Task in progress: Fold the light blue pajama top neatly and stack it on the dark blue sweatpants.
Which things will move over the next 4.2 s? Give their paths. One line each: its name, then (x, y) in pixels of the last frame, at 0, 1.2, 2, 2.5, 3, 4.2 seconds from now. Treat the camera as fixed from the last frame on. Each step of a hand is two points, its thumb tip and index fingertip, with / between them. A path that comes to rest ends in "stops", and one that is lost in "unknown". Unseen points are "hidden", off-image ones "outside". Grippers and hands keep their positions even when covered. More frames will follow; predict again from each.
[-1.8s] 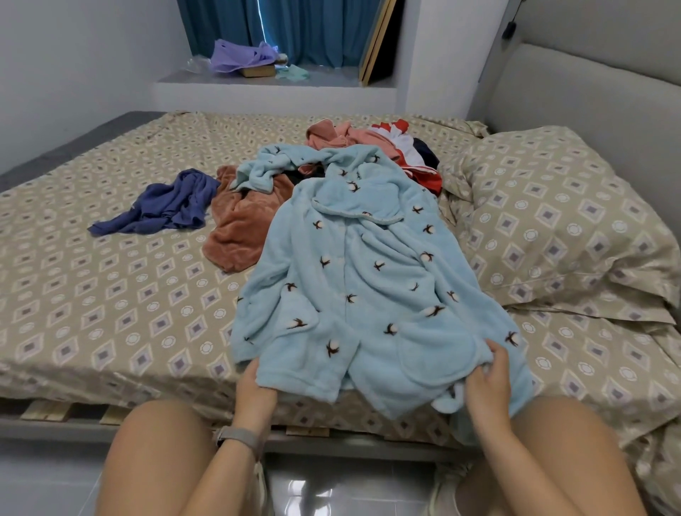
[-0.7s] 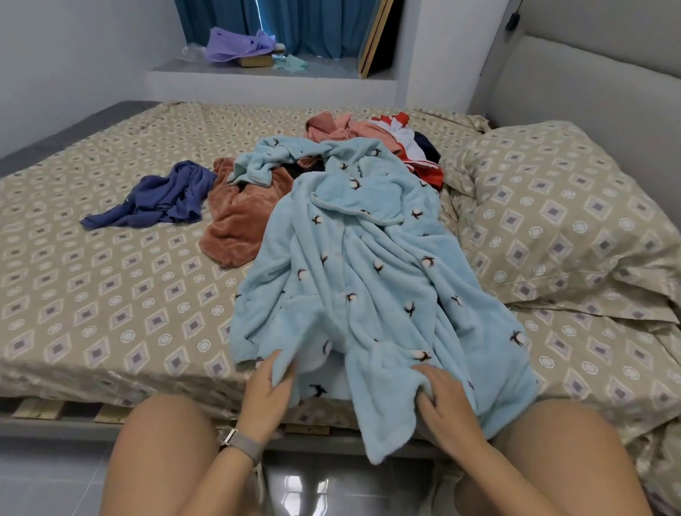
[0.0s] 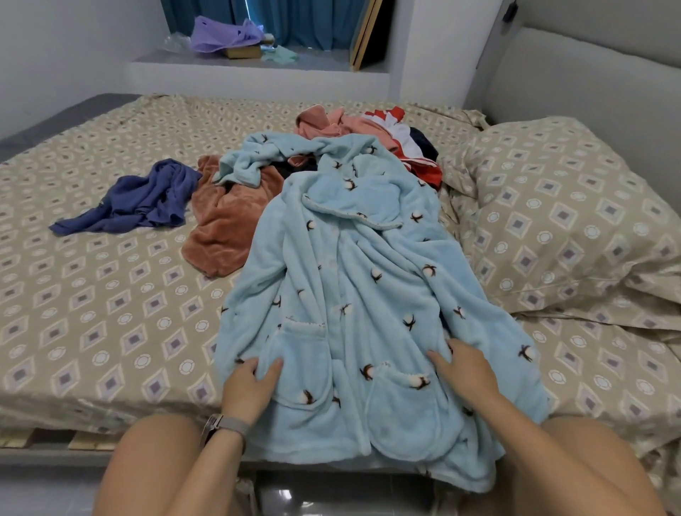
light blue fleece pajama top: (358, 314) (351, 298) (348, 292) (352, 297) (351, 299) (355, 308)
left hand: (281, 357)/(272, 380) (345, 325)/(332, 318) (379, 302)/(386, 301) (393, 323)/(387, 322) (369, 295)/(381, 306) (409, 353)/(419, 356)
right hand: (426, 348)/(436, 360) (455, 234)/(451, 217) (421, 243)/(391, 224) (428, 195)/(427, 195) (426, 248)/(420, 244) (437, 255)/(437, 254)

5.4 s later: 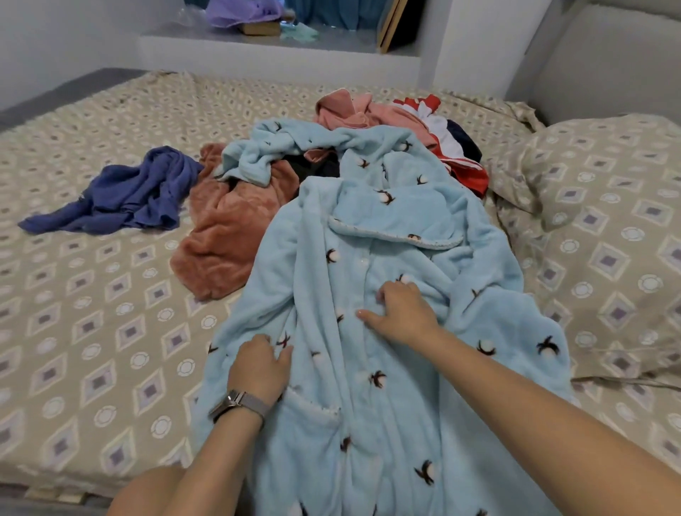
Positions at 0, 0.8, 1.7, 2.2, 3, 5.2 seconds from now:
light blue fleece pajama top: (375, 346) (378, 345) (397, 357) (401, 380) (368, 373) (400, 346)
left hand: (289, 343)/(274, 351) (283, 333)/(281, 357) (359, 409)/(350, 362) (352, 430)/(351, 384) (204, 368)/(219, 350) (334, 386)/(308, 400)
right hand: (357, 307)/(379, 306) (409, 332)/(424, 326) (360, 455)/(384, 383) (437, 510)/(433, 486) (265, 270)/(285, 285) (329, 235)/(338, 226)

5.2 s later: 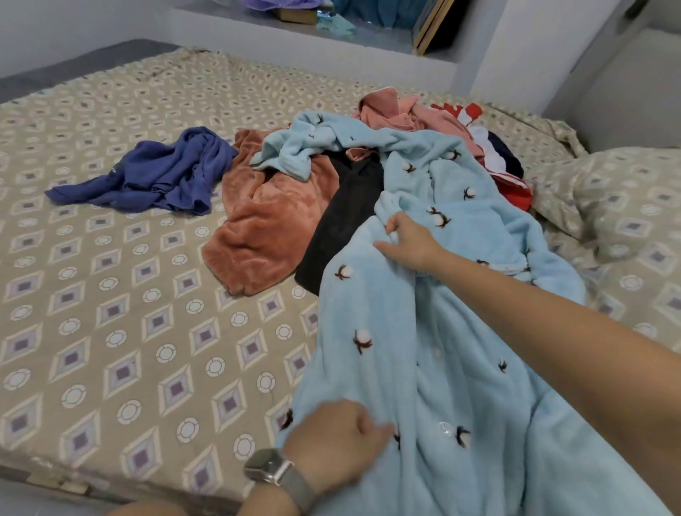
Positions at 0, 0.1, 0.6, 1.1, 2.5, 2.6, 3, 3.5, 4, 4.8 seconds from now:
light blue fleece pajama top: (452, 372) (452, 375) (447, 373) (449, 381) (451, 344) (452, 332) (452, 314) (495, 417) (473, 482) (478, 480)
left hand: (383, 409)/(351, 420) (335, 377)/(317, 384) (344, 338)/(336, 332) (340, 355)/(320, 348) (403, 259)/(391, 245) (399, 232)/(395, 218) (396, 202)/(389, 185) (384, 358)/(382, 337) (312, 494)/(350, 480) (334, 380)/(343, 376)
right hand: (376, 242)/(387, 233) (390, 251)/(374, 230) (382, 213)/(388, 221) (389, 245)/(401, 237) (502, 257)/(499, 252) (506, 237)/(513, 229) (523, 203)/(537, 178) (588, 349)/(600, 313) outside (626, 449)/(593, 438)

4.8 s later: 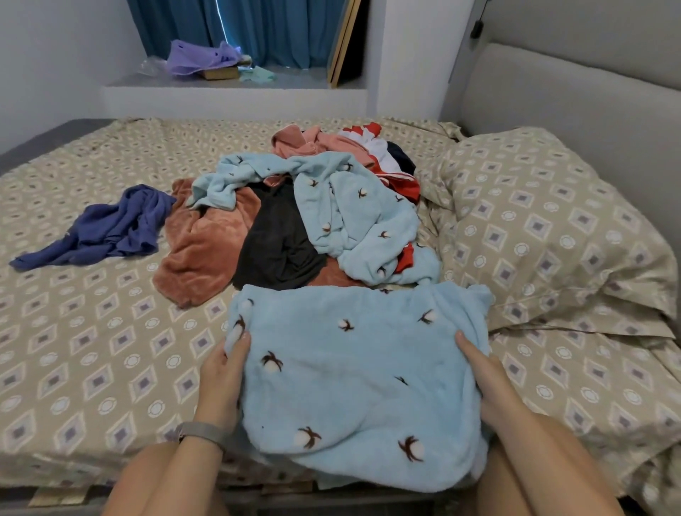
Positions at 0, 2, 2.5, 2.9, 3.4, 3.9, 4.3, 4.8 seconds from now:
light blue fleece pajama top: (360, 378) (354, 387) (386, 373) (380, 372) (369, 382) (378, 385) (370, 386) (365, 391)
left hand: (247, 333)/(257, 332) (470, 317)/(446, 316) (502, 306)/(487, 319) (485, 313)/(488, 302) (438, 356)/(446, 339) (259, 375)/(253, 384) (242, 377)/(232, 369) (308, 355)/(279, 309)
right hand: (450, 333)/(445, 337) (465, 327)/(464, 328) unknown

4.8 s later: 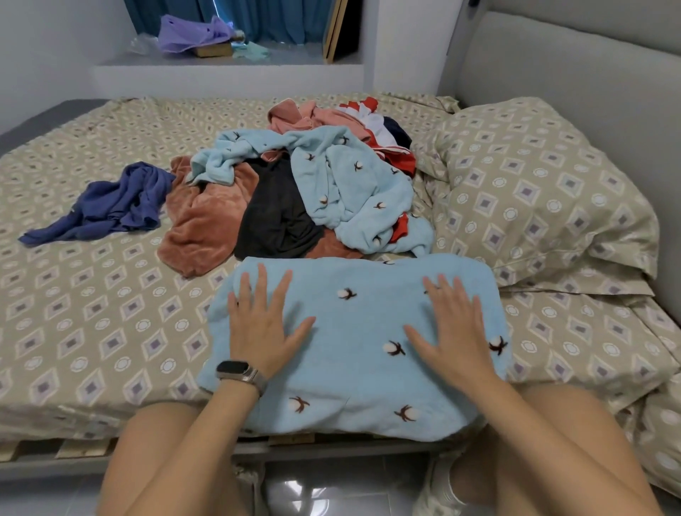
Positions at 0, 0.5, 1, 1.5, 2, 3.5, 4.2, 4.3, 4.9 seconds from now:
light blue fleece pajama top: (360, 343) (356, 340) (351, 344) (355, 342) (333, 324) (327, 322) (328, 320) (327, 318) (324, 313)
left hand: (307, 312)/(279, 271) (249, 281)/(252, 284) (304, 303)/(301, 281) (273, 282)/(282, 293) (224, 274)/(227, 304) (217, 311)/(219, 323) (349, 385)/(347, 328) (359, 416)/(371, 343) (335, 345)/(343, 352)
right hand: (407, 325)/(425, 278) (402, 306)/(429, 271) (401, 297)/(416, 267) (423, 293)/(426, 304) (407, 267)/(414, 274) (406, 334)/(439, 328) (398, 342)/(377, 381) (395, 340)/(365, 373) (382, 327)/(369, 340)

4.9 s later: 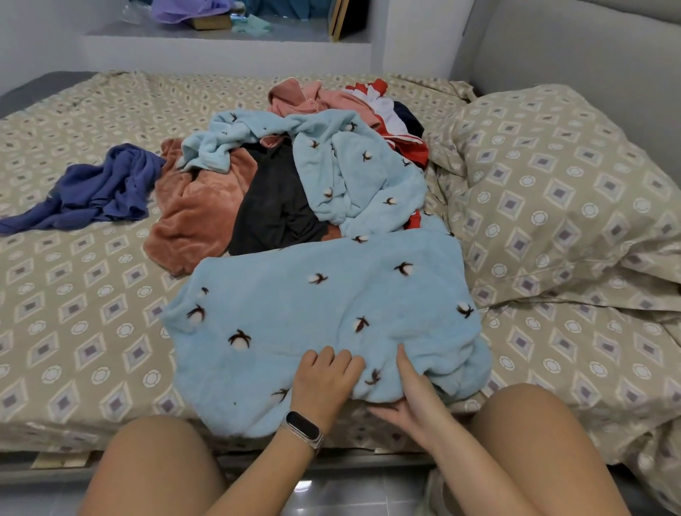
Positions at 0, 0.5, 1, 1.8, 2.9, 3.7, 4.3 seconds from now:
light blue fleece pajama top: (328, 325) (328, 327) (336, 332) (334, 331) (233, 321) (250, 326) (235, 323)
left hand: (339, 361)/(349, 370) (288, 327)/(273, 289) (225, 296)/(210, 306) (307, 337)/(305, 317) (190, 306)/(167, 301) (180, 314)/(175, 333) (186, 367)/(183, 346)
right hand: (394, 344)/(376, 355) (444, 329)/(460, 327) (468, 317)/(484, 307) (419, 316)/(428, 319) (151, 404)/(166, 374) (235, 227)/(202, 231) (186, 233)/(208, 239)

